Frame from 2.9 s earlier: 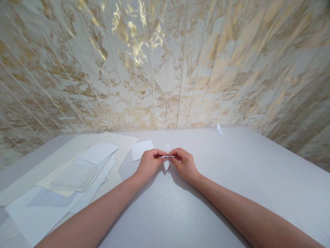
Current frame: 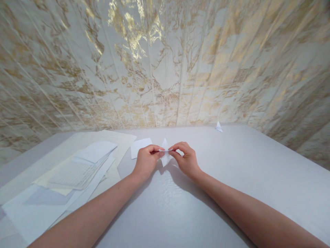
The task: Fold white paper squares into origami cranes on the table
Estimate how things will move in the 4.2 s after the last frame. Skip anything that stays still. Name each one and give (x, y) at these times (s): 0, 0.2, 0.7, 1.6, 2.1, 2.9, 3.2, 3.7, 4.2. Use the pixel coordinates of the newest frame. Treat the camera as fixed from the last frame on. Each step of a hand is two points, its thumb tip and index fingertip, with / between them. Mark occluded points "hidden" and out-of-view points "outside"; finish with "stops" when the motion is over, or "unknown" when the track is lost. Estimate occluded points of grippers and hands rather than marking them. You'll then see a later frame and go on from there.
white origami crane: (166, 152) (166, 154) (167, 157) (168, 162) (168, 164) (167, 163) (168, 163) (175, 152) (223, 132)
left hand: (165, 153)/(165, 151) (167, 154)/(166, 153) (165, 157)/(165, 158) (162, 163)/(164, 163) (163, 163)/(165, 165) (162, 163)/(165, 165) (161, 162)/(164, 165) (159, 160)/(164, 153) (162, 160)/(166, 159)
right hand: (170, 150)/(170, 152) (170, 152)/(169, 154) (170, 155)/(169, 157) (173, 160)/(171, 161) (175, 160)/(171, 163) (173, 160)/(171, 162) (173, 160)/(170, 162) (182, 149)/(177, 150) (231, 131)/(225, 131)

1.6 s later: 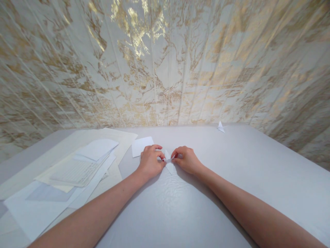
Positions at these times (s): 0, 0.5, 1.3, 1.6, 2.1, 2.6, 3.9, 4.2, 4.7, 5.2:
white origami crane: (169, 161) (169, 163) (168, 162) (169, 162) (176, 151) (225, 132) (223, 130) (224, 130) stops
left hand: (163, 161)/(165, 162) (163, 162)/(165, 164) (162, 162)/(165, 164) (162, 161)/(165, 164) (159, 158)/(165, 151) (163, 158)/(166, 158) (163, 158)/(166, 159) (163, 159)/(166, 159) (164, 158)/(168, 160) (118, 133)/(117, 132)
right hand: (174, 160)/(172, 160) (175, 160)/(171, 162) (174, 159)/(172, 161) (174, 160)/(171, 161) (183, 148)/(178, 149) (233, 131)/(227, 131) (227, 135)/(227, 135) (228, 134)/(227, 135) (197, 145)/(194, 148) (172, 152)/(169, 155)

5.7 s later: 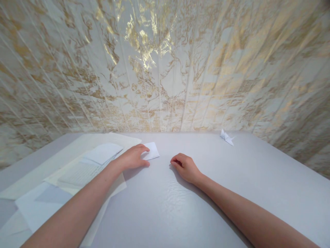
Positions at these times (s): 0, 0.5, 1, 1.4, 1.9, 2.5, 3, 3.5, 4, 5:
white paper square: (151, 151) (151, 150) (167, 150) (177, 181) (176, 181) (175, 179) (174, 181) (176, 187) (175, 183) (178, 181)
left hand: (147, 164)/(149, 152) (151, 157)/(149, 152) (156, 151)/(160, 152) (166, 186)/(173, 189) (163, 187)/(169, 189) (162, 183)/(166, 187) (154, 183)/(165, 183) (162, 198)/(167, 203) (162, 187)/(166, 174) (173, 206)/(175, 186)
right hand: (174, 163)/(171, 165) (173, 164)/(171, 166) (176, 162)/(177, 147) (185, 185)/(178, 188) (187, 188)/(176, 193) (186, 185)/(180, 188) (192, 181)/(180, 183) (193, 191)/(181, 192) (183, 184)/(188, 192) (182, 181)/(185, 186)

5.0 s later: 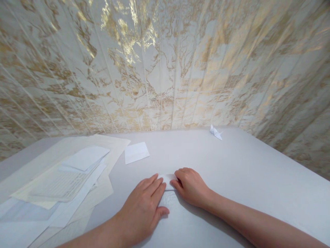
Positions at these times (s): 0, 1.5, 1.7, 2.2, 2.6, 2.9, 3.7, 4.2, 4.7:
white paper square: (167, 182) (166, 180) (166, 182) (166, 182) (163, 183) (161, 183) (159, 183) (159, 185) (159, 177)
left hand: (164, 207)/(166, 186) (173, 230)/(168, 190) (173, 229)/(169, 190) (174, 233)/(166, 191) (167, 228)/(153, 204) (158, 204)/(152, 201) (153, 186)/(155, 177) (150, 186)/(154, 190) (154, 182)/(151, 189)
right hand: (173, 180)/(177, 185) (169, 224)/(170, 191) (179, 224)/(179, 191) (167, 223)/(170, 192) (170, 193)/(174, 192) (164, 189)/(165, 173) (164, 181)/(162, 182) (171, 188)/(160, 192) (163, 178)/(168, 187)

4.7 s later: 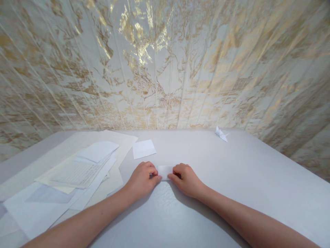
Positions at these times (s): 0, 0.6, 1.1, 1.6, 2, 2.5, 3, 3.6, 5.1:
white paper square: (166, 173) (163, 175) (164, 171) (167, 168) (167, 171) (166, 166) (165, 168) (165, 168) (163, 181)
left hand: (160, 177)/(157, 183) (159, 168)/(155, 156) (160, 167)/(154, 151) (161, 164)/(161, 169) (162, 177)/(166, 170) (164, 173)/(159, 179) (161, 168)/(156, 169) (161, 167)/(161, 164) (162, 174)/(161, 161)
right hand: (169, 174)/(174, 183) (174, 176)/(166, 178) (168, 174)/(170, 180) (175, 170)/(170, 173) (176, 171)/(169, 173) (170, 171)/(174, 180) (169, 170)/(175, 180) (169, 170)/(173, 179) (167, 177)/(169, 183)

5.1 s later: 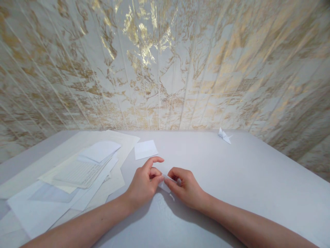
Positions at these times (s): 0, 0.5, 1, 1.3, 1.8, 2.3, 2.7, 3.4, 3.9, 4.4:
white paper square: (164, 183) (168, 185) (168, 178) stops
left hand: (164, 176)/(163, 163) (167, 179)/(165, 164) (168, 176)/(158, 162) (163, 176)/(163, 172) (165, 178)/(164, 178) (164, 174)/(160, 173) (165, 173)/(154, 160) (170, 177)/(163, 180) (168, 184)/(164, 180) (167, 191)/(168, 181)
right hand: (169, 179)/(171, 186) (168, 177)/(170, 183) (172, 174)/(174, 179) (175, 170)/(177, 176) (174, 173)/(175, 179) (175, 173)/(175, 180) (175, 172)/(176, 179) (174, 172)/(177, 178) stops

